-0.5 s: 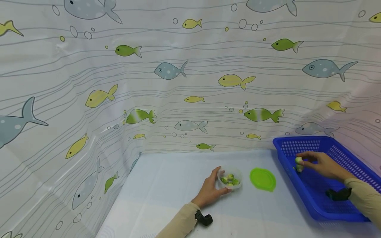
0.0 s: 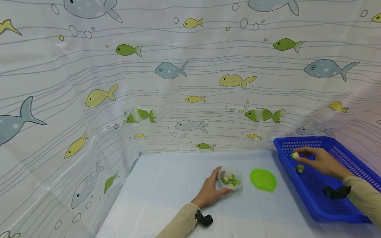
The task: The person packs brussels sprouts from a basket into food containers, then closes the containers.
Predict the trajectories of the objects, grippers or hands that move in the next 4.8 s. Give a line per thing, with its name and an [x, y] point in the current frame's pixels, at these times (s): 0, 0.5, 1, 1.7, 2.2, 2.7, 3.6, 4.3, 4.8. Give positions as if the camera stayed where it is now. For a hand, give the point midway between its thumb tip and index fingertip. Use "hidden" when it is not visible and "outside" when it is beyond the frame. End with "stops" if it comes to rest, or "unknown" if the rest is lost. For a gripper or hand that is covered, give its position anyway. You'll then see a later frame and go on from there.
brussels sprout: [295, 155] [288, 153] [268, 158] [239, 169] [230, 171] [226, 173] stops
right hand: [293, 156] [286, 153] [265, 158] [236, 169] [227, 172] [224, 174] [224, 174] [222, 175] [225, 172]

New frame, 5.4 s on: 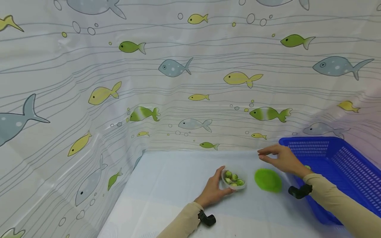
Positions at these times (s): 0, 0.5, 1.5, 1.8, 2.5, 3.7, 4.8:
right hand: [257, 157] [288, 155] [306, 179] [304, 179] [301, 175] [299, 175] [298, 178]

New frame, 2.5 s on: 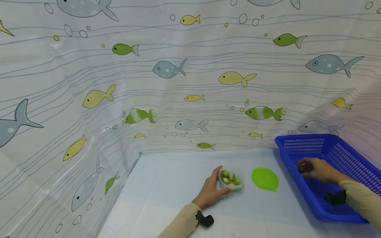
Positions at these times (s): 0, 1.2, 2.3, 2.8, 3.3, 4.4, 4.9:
brussels sprout: hidden hidden hidden hidden hidden [294, 155] [277, 155]
right hand: [297, 173] [295, 173] [294, 175] [293, 176] [294, 174] [291, 157] [274, 157]

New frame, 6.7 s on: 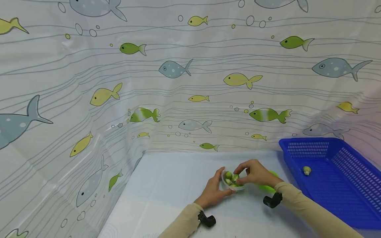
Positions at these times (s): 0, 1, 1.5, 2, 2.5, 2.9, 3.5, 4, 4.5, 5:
right hand: [233, 179] [230, 182] [229, 182] [229, 181] [233, 177] [246, 164] [283, 153] [300, 163] [304, 170] [304, 171]

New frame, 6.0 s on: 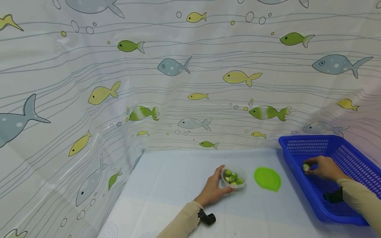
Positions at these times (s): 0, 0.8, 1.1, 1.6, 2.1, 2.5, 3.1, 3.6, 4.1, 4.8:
brussels sprout: [307, 167] [307, 162] [306, 159] [297, 156] [285, 157] [271, 158] [249, 160] [239, 166] [235, 168] [236, 170]
right hand: [305, 169] [304, 164] [302, 160] [295, 157] [282, 158] [268, 160] [246, 163] [235, 169] [232, 171] [232, 172]

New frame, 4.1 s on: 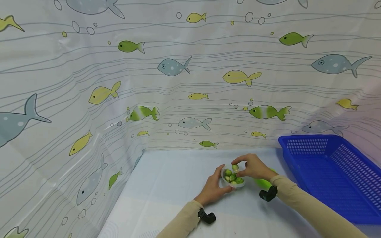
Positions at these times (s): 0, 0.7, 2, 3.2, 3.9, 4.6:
right hand: [231, 171] [232, 171] [234, 173] [275, 152] [297, 163] [297, 170]

